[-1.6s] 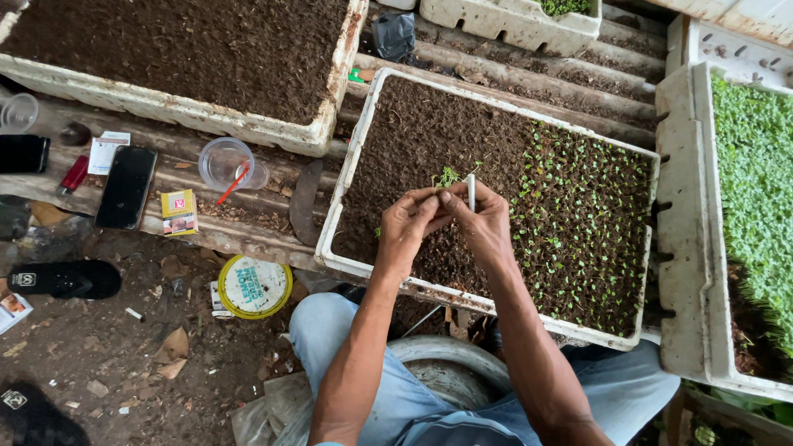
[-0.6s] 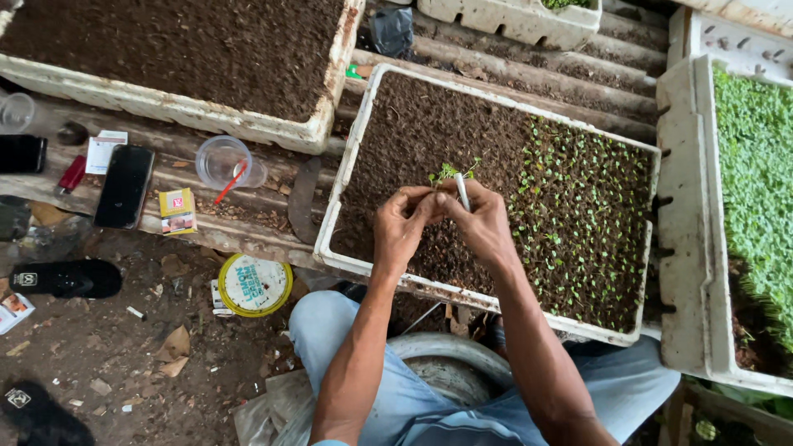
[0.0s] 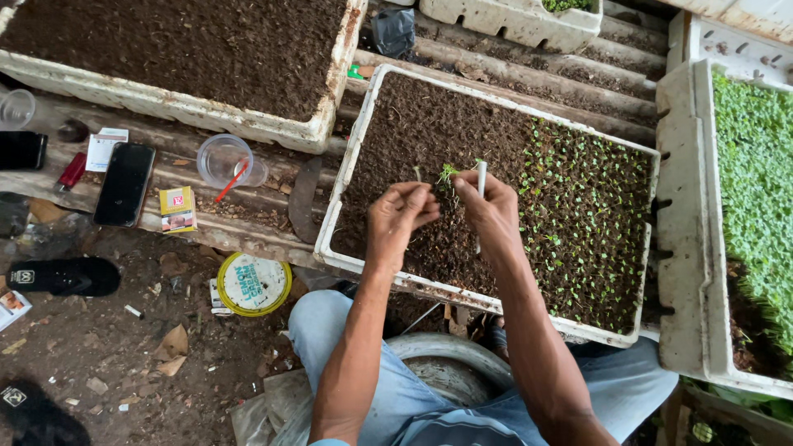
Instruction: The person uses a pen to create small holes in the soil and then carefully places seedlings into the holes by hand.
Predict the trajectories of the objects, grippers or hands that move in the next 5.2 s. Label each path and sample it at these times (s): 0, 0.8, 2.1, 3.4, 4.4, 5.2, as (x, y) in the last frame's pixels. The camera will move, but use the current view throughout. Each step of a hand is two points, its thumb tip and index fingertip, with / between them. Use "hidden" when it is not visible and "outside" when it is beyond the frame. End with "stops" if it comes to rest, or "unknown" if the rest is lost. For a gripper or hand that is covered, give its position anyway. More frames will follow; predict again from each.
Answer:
white pen: (481, 183) (482, 186) (421, 242) (488, 177) (411, 230) (481, 224)
left hand: (424, 193)/(427, 187) (437, 204)/(439, 201) (376, 255)/(372, 221) (439, 239)/(440, 230) (396, 243)/(389, 217) (452, 236)/(451, 211)
right hand: (460, 183)/(455, 181) (462, 185)/(457, 187) (421, 250)/(418, 241) (478, 190)/(483, 167) (408, 244)/(401, 226) (453, 229)/(458, 217)

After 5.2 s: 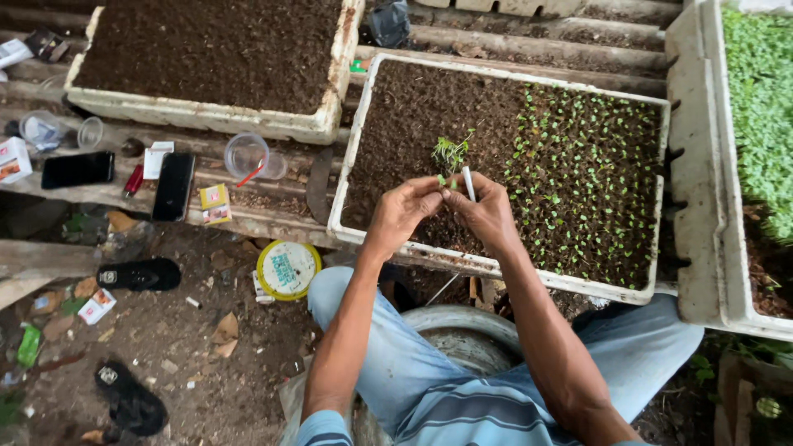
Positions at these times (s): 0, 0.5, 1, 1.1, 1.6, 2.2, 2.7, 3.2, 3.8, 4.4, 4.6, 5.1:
white pen: (468, 185) (470, 185) (477, 180) (475, 180) (480, 156) (458, 176) (454, 177) (460, 183) (480, 162) (448, 179) (464, 171) (446, 178)
left hand: (441, 198)/(440, 177) (446, 194)/(446, 181) (435, 187)/(437, 182) (435, 186)/(441, 180) (435, 191)/(439, 184) (423, 192)/(421, 162) (419, 189)/(415, 161) (418, 181)/(407, 162) (412, 179)/(402, 164) (415, 178)/(408, 164) (406, 175)/(402, 164) (418, 177)/(420, 169)
right hand: (441, 191)/(447, 182) (444, 183)/(445, 178) (454, 179)/(451, 172) (450, 181)/(449, 175) (459, 156)/(456, 151) (440, 183)/(437, 174) (433, 184)/(435, 177) (441, 190)/(441, 183) (459, 168)/(459, 163) (431, 192)/(429, 181) (448, 179)/(443, 172) (433, 182)/(430, 175)

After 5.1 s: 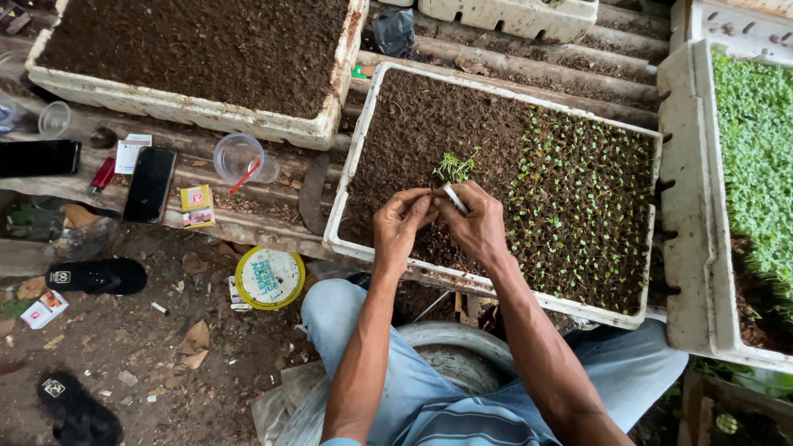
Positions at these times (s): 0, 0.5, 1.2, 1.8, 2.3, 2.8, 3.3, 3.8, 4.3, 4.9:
white pen: (455, 199) (478, 183) (412, 210) (450, 200) (458, 202) (469, 188) (453, 197) (473, 191) (452, 199) (457, 194)
small clump of green seedlings with soil: hidden hidden (386, 219) (406, 201) (405, 198) (391, 198) (405, 202) (398, 199) (412, 206) (401, 205)
left hand: (428, 197)/(429, 189) (428, 213)/(432, 207) (400, 237)/(385, 218) (420, 204)/(421, 192) (425, 207)/(420, 186) (408, 203)/(409, 182) (419, 210)/(419, 184) (415, 206)/(407, 177) (426, 216)/(421, 182) (426, 206)/(425, 199)
right hand: (441, 203)/(438, 195) (463, 186)/(464, 178) (400, 222)/(401, 215) (431, 201)/(429, 199) (441, 200)/(440, 199) (453, 193)/(455, 178) (435, 202)/(433, 198) (460, 192)/(454, 186) (435, 207)/(431, 206) (440, 198)/(438, 196)

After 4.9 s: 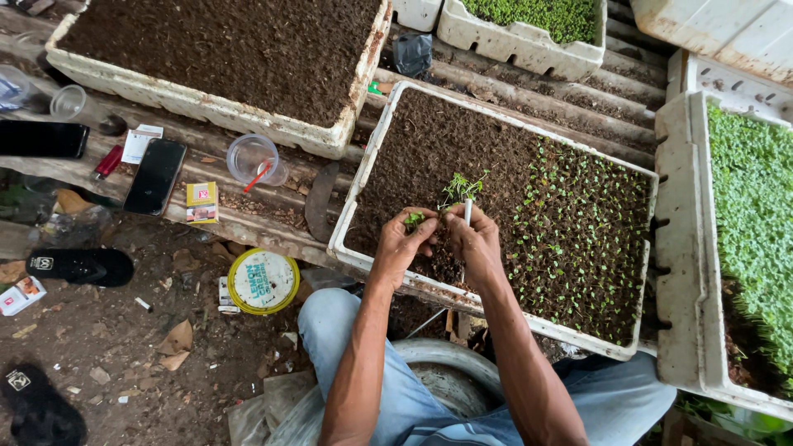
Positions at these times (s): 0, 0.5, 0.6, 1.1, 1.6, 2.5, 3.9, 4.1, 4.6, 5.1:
white pen: (467, 214) (474, 218) (474, 220) (463, 237) (462, 214) stops
left hand: (436, 223)/(435, 217) (421, 213)/(425, 205) (419, 213)/(421, 202) (422, 215)/(423, 208) (431, 226)/(433, 221) (424, 237)/(426, 196) (433, 223)/(434, 200) (434, 218)/(434, 205) (433, 217)/(434, 207) (439, 222)/(438, 213)
right hand: (451, 217)/(449, 215) (461, 212)/(456, 209) (461, 217)/(457, 214) (447, 245)/(443, 243) (438, 218)/(439, 215) (445, 218)/(439, 213) (442, 217)/(440, 212) (442, 216)/(443, 211) (444, 218)/(442, 210) (442, 221)/(436, 211)

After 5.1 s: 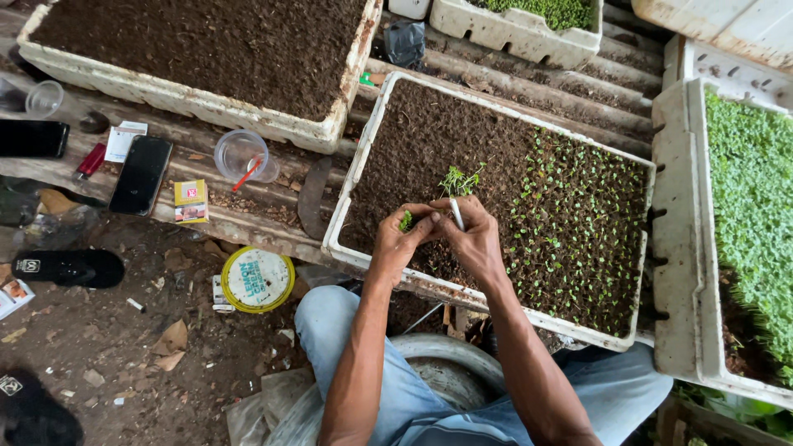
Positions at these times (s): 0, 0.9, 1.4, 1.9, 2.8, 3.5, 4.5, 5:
white pen: (457, 214) (476, 201) (459, 207) (469, 208) (425, 226) (466, 207) (440, 229) (447, 213)
small clump of green seedlings with soil: (405, 221) (389, 217) (399, 220) (405, 227) (402, 220) (405, 203) (412, 220) (424, 204)
left hand: (436, 217)/(435, 208) (422, 212)/(416, 200) (429, 216)/(428, 206) (432, 222)/(435, 218) (381, 194)/(425, 191) (424, 213)/(422, 199) (425, 238)/(414, 186) (424, 222)/(424, 190)
right hand: (439, 216)/(433, 206) (459, 196)/(461, 185) (434, 215)/(434, 200) (446, 207)/(445, 206) (405, 239)/(411, 224) (445, 205)/(442, 203) (424, 234)/(421, 228) (429, 220)/(429, 213)

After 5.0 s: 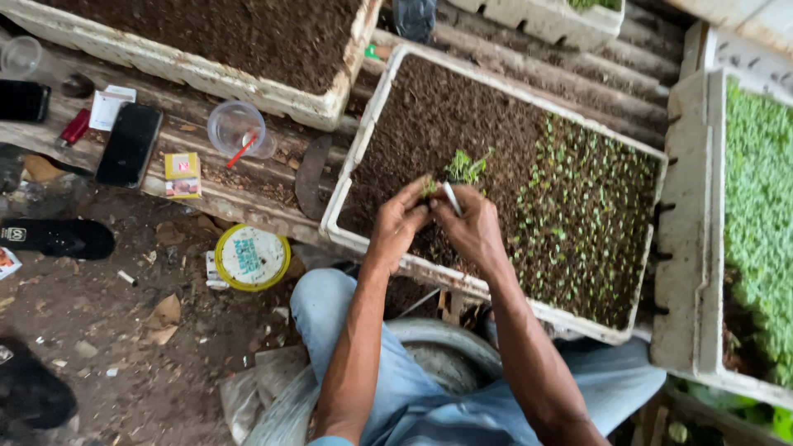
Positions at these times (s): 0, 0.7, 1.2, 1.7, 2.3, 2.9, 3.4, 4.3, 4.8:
white pen: (452, 199) (462, 200) (469, 198) (502, 181) (464, 197) (485, 192) (464, 199) (492, 184) (451, 198)
small clump of green seedlings with soil: (429, 190) (421, 188) (406, 194) (412, 195) (410, 196) (397, 195) (404, 197) (406, 195) (420, 197)
left hand: (427, 207)/(428, 174) (438, 204)/(424, 171) (435, 201)/(422, 171) (423, 209)/(415, 168) (435, 208)/(428, 172) (428, 195)/(424, 181) (437, 201)/(433, 183) (387, 176)/(419, 171) (408, 182)/(438, 176)
right hand: (433, 207)/(433, 198) (437, 197)/(435, 195) (447, 191)/(442, 190) (487, 179)/(502, 155) (442, 197)/(440, 194) (467, 188)/(462, 187) (440, 207)/(438, 189) (479, 183)/(481, 168) (432, 205)/(429, 200)

